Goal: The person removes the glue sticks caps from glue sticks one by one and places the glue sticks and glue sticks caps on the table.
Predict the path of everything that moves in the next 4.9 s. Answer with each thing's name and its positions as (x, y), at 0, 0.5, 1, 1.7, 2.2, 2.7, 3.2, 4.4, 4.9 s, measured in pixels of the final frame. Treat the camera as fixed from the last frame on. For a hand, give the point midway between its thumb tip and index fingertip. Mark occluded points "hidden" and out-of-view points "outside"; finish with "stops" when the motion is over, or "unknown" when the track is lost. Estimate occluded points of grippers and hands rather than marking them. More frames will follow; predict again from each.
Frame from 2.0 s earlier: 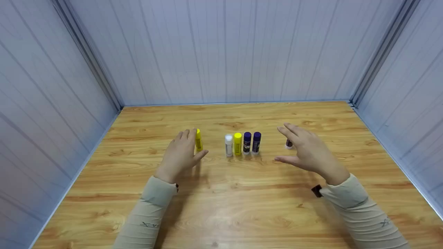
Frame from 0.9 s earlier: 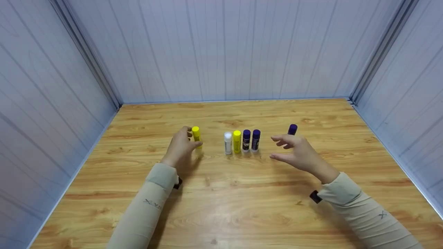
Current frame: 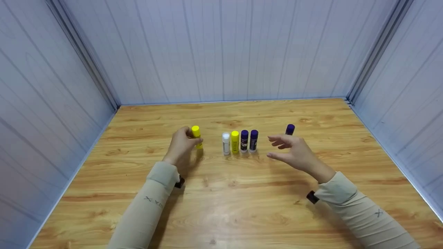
yellow glue stick: (197, 138) (208, 130) (226, 133) (244, 148) (245, 148) (245, 149) (245, 149) (233, 144) (231, 147)
yellow cap: (196, 129) (209, 121) (231, 125) (253, 141) (254, 143) (255, 143) (254, 144) (265, 146) (259, 166)
left hand: (197, 136) (208, 130) (227, 135) (246, 149) (246, 149) (247, 149) (246, 150) (232, 148) (230, 150)
right hand: (265, 145) (264, 137) (259, 132) (250, 139) (249, 141) (250, 142) (250, 143) (261, 145) (255, 165)

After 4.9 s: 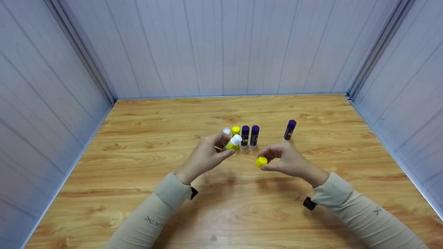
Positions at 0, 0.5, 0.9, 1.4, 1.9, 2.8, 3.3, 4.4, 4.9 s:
yellow glue stick: (233, 143) (231, 145) (231, 147) (230, 156) (231, 172) (234, 190) stops
yellow cap: (261, 162) (257, 182) (257, 190) stops
left hand: (232, 146) (231, 147) (230, 149) (231, 156) (231, 172) (231, 190) (232, 189) (222, 137) (226, 139)
right hand: (257, 161) (255, 183) (254, 192) stops

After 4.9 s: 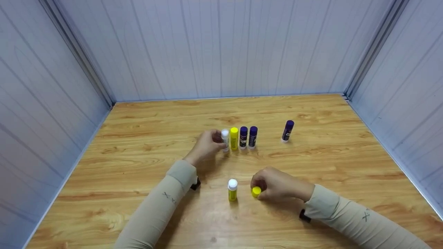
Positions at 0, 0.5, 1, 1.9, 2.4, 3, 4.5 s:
white glue stick: (225, 141) (225, 140) (219, 136) (230, 132) (243, 138) (244, 138) (230, 143)
translucent white cap: (225, 133) (225, 132) (218, 128) (234, 125) (252, 132) (253, 132) (254, 156)
left hand: (224, 140) (225, 141) (219, 135) (231, 133) (245, 140) (246, 138) (232, 144)
right hand: (254, 194) (254, 194) (252, 185) (252, 136) (248, 132) (249, 131) (250, 156)

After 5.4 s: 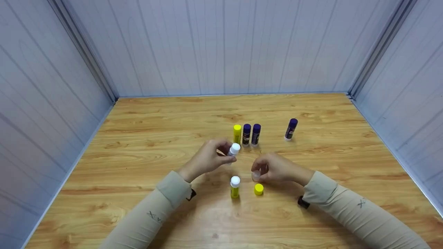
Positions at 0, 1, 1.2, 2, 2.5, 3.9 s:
white glue stick: (233, 153) (234, 167) (234, 169) stops
left hand: (234, 155) (234, 169) (233, 171) (231, 174) stops
right hand: (253, 176) (254, 178) (253, 178) (253, 177) (258, 161) (253, 129)

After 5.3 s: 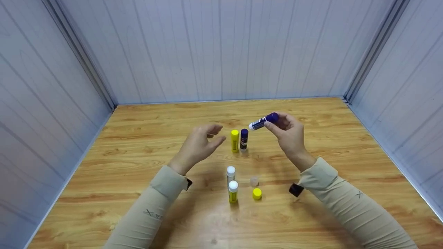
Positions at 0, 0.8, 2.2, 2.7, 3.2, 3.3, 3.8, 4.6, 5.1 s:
dark purple glue stick: (261, 123) (248, 138) (244, 139) (238, 135) (234, 133) (234, 134) (230, 138) (229, 143) (229, 148)
dark purple cap: (273, 118) (260, 130) (256, 130) (266, 123) (260, 134) (259, 137) (255, 150) (252, 165) (252, 169)
left hand: (223, 133) (246, 140) (243, 143) (236, 138) (233, 136) (233, 137) (230, 139) (228, 144) (229, 150)
right hand: (265, 119) (254, 131) (254, 127) (263, 123) (256, 134) (255, 137) (250, 150) (250, 166) (250, 169)

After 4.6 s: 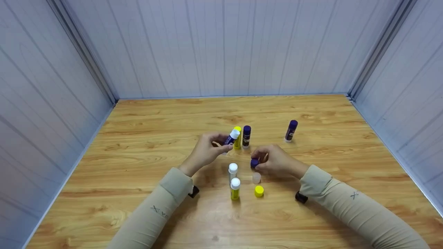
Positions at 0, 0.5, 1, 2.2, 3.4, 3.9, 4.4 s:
dark purple glue stick: (231, 140) (232, 145) (232, 151) (232, 159) stops
left hand: (231, 141) (232, 147) (232, 153) (230, 162) stops
right hand: (252, 163) (252, 166) (252, 167) (252, 165) (243, 131) (241, 133) (244, 130)

